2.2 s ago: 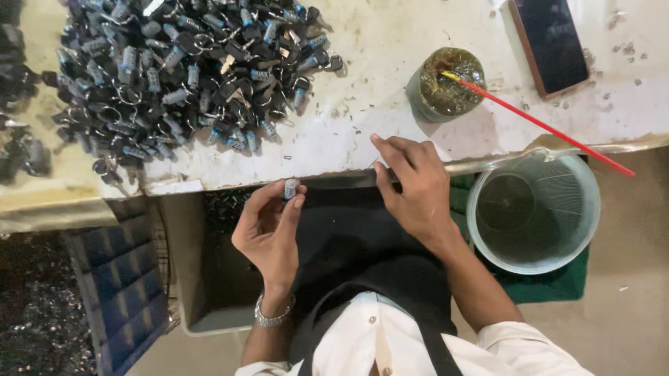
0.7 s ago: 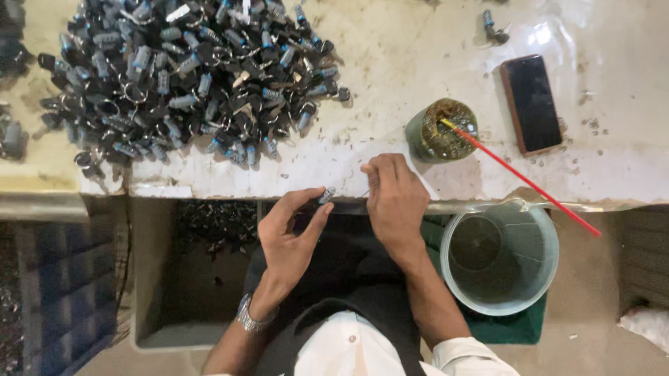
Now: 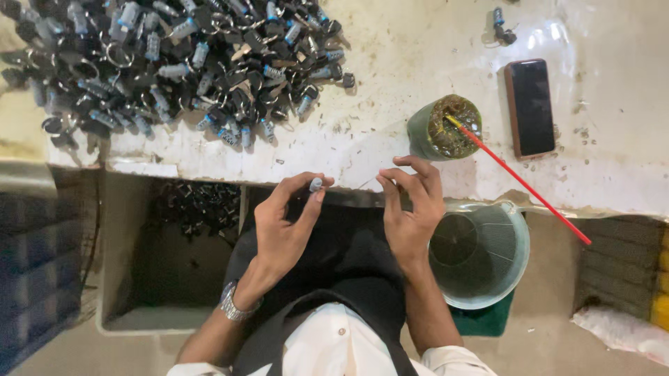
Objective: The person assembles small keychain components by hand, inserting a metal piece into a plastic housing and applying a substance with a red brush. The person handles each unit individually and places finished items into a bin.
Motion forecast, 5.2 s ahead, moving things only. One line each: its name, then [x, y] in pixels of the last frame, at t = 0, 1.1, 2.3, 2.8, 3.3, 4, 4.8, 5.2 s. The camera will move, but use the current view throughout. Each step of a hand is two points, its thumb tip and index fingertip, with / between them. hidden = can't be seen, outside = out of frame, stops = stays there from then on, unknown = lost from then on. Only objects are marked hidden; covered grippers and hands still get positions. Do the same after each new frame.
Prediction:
red brush: [518, 180] [518, 180] [518, 180] [518, 180] [509, 202] [519, 189] [510, 181] [510, 181]
gray-blue lock cylinder with keys: [316, 185] [328, 183] [347, 202] [344, 209] [334, 192] [267, 194] hidden hidden
gray-blue lock cylinder with keys: hidden hidden hidden hidden hidden hidden [285, 140] [339, 202]
left hand: [321, 192]/[319, 172] [332, 193]/[323, 171] [341, 215]/[339, 195] [338, 221]/[336, 199] [334, 203]/[329, 180] [267, 201]/[257, 184] [286, 143]/[275, 132] [333, 210]/[342, 185]
right hand: [380, 177]/[383, 168] [355, 156]/[367, 159] [357, 203]/[364, 195] [403, 193]/[417, 186] [521, 211]/[516, 205] [532, 194]/[528, 188] [365, 184]/[373, 176] [366, 215]/[368, 207]

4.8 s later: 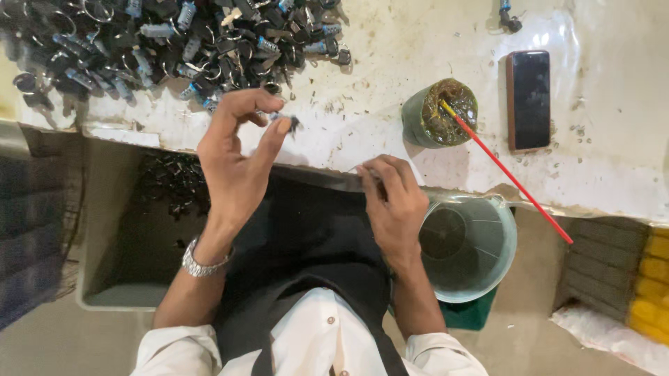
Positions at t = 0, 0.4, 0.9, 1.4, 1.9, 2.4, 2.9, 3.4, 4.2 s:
red brush: [507, 172] [507, 172] [507, 172] [507, 172] [449, 207] [493, 160] [500, 171] stops
gray-blue lock cylinder with keys: [280, 119] [333, 186] [345, 199] [334, 198] [343, 184] [249, 176] hidden hidden hidden
gray-blue lock cylinder with keys: [259, 107] [259, 107] [259, 107] [259, 107] [259, 107] [259, 107] [258, 103] [304, 168] [336, 197]
left hand: [281, 123]/[270, 110] [327, 195]/[337, 170] [343, 214]/[338, 189] [336, 211]/[333, 181] [337, 198]/[334, 175] [251, 184]/[241, 165] [265, 107]/[243, 98] [308, 173]/[314, 152] [335, 216]/[332, 193]
right hand: [360, 170]/[369, 162] [359, 201]/[362, 193] [351, 201]/[360, 199] [469, 188]/[481, 176] [474, 219]/[470, 212] [525, 195]/[500, 204] [350, 187]/[357, 167] [343, 192]/[349, 185] [351, 202]/[359, 198]

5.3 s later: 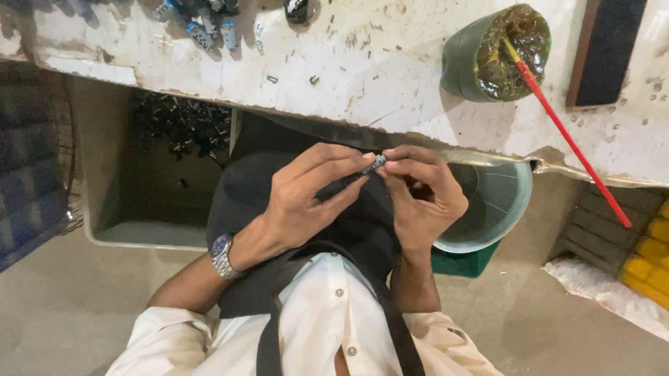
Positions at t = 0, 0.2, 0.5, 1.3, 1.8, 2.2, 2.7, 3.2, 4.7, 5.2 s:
red brush: [568, 135] [568, 135] [568, 135] [479, 174] [566, 138] [555, 139] stops
gray-blue lock cylinder with keys: [376, 162] [374, 162] [380, 167] [357, 141] [218, 130] hidden hidden hidden hidden hidden
black keys on a ring: [298, 9] [298, 9] [298, 9] [298, 9] [298, 9] outside [155, 126] hidden hidden hidden
gray-blue lock cylinder with keys: [229, 33] [229, 33] [229, 33] [229, 33] [229, 33] [229, 33] [229, 33] [227, 34] [362, 155] [352, 140]
left hand: [362, 180]/[365, 158] [361, 180]/[364, 158] [363, 184]/[370, 165] [350, 157]/[348, 127] [231, 140]/[221, 115] [307, 2]/outside [152, 120]/[139, 107] [230, 38]/[211, 30] [356, 166]/[359, 137] [349, 155]/[346, 127]
right hand: [381, 165]/[396, 165] [380, 166]/[394, 165] [378, 174]/[404, 166] [510, 189]/[500, 178] [576, 148]/[569, 140] [378, 151]/[387, 137] [349, 129]/[362, 91] [369, 135]/[381, 131] [371, 158]/[382, 155] [533, 148]/[550, 131]

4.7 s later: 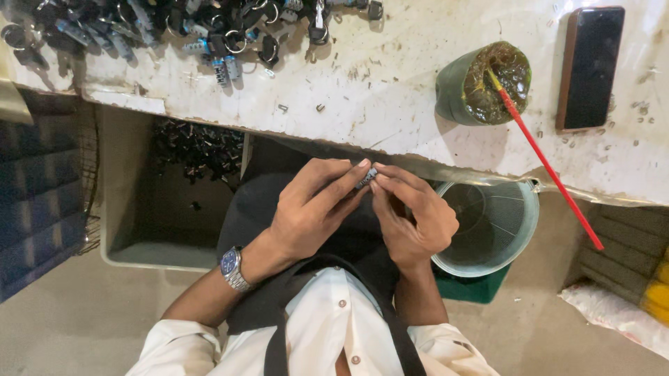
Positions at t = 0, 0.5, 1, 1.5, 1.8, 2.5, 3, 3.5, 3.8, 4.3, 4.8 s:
red brush: [546, 162] [544, 161] [464, 182] [449, 184] [551, 173] [538, 163] stops
gray-blue lock cylinder with keys: [368, 176] [359, 164] [362, 151] [355, 157] [216, 143] hidden hidden hidden hidden hidden hidden
gray-blue lock cylinder with keys: hidden hidden hidden hidden hidden [235, 63] [227, 44] [378, 143] [388, 145] [382, 143] [375, 162]
left hand: [362, 188]/[365, 161] [356, 177]/[353, 151] [357, 168]/[353, 142] [353, 170]/[346, 144] [229, 151]/[218, 129] [247, 59]/[219, 55] [224, 51]/[223, 25] [356, 173]/[355, 143] [365, 174]/[366, 147] [368, 173]/[367, 147] [364, 182]/[361, 156]
right hand: [376, 180]/[386, 177] [529, 170]/[544, 155] [493, 196]/[487, 185] [484, 195]/[480, 189] [554, 174]/[553, 166] [332, 133]/[342, 95] [383, 131]/[383, 127] [404, 141]/[402, 141] [416, 137]/[414, 139] [402, 142]/[405, 140] [455, 141]/[452, 125]

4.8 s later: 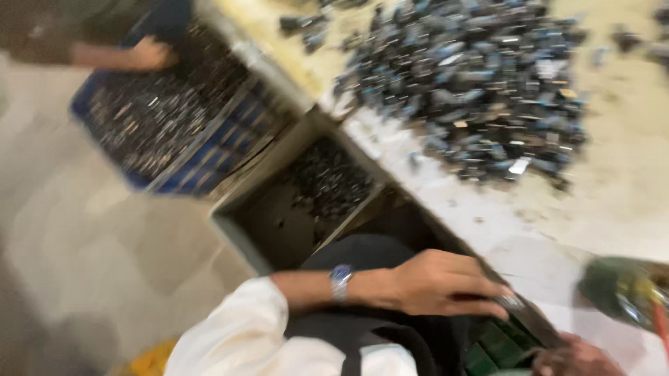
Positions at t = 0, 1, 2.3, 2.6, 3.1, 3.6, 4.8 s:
red brush: [661, 324] outside outside outside outside outside outside
gray-blue lock cylinder with keys: [510, 302] [507, 279] hidden hidden hidden hidden hidden
gray-blue lock cylinder with keys: hidden hidden [459, 226] [496, 278] [503, 307] [520, 322] [419, 220]
left hand: [488, 311]/[500, 289] [497, 289]/[510, 267] [459, 233]/[467, 223] [485, 289]/[497, 269] [500, 318]/[514, 296] [501, 328]/[520, 311] [415, 232]/[423, 206]
right hand: [577, 340]/[579, 324] outside [525, 265]/[550, 253] [527, 282]/[546, 273] [510, 315]/[525, 316] [538, 336]/[558, 342] outside

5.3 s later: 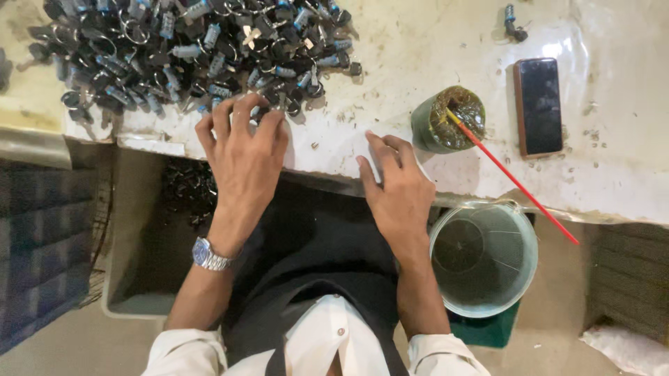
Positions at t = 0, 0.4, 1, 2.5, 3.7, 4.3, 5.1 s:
gray-blue lock cylinder with keys: [256, 113] [254, 108] [221, 123] [351, 189] hidden hidden hidden
black keys on a ring: hidden [260, 127] [241, 119] [245, 125] [245, 125] hidden hidden
gray-blue lock cylinder with keys: hidden hidden hidden [215, 106] [215, 106] [215, 106] [246, 107]
left hand: [280, 126]/[277, 115] [254, 119]/[243, 104] [229, 133]/[217, 118] [348, 203]/[345, 176] [262, 186]/[268, 167] [189, 185]/[183, 166] [251, 120]/[235, 94]
right hand: [361, 160]/[369, 135] [325, 155]/[325, 124] [313, 153]/[306, 124] [476, 178]/[484, 167] [485, 171]/[476, 168] [301, 172]/[301, 138] [315, 158]/[312, 130]

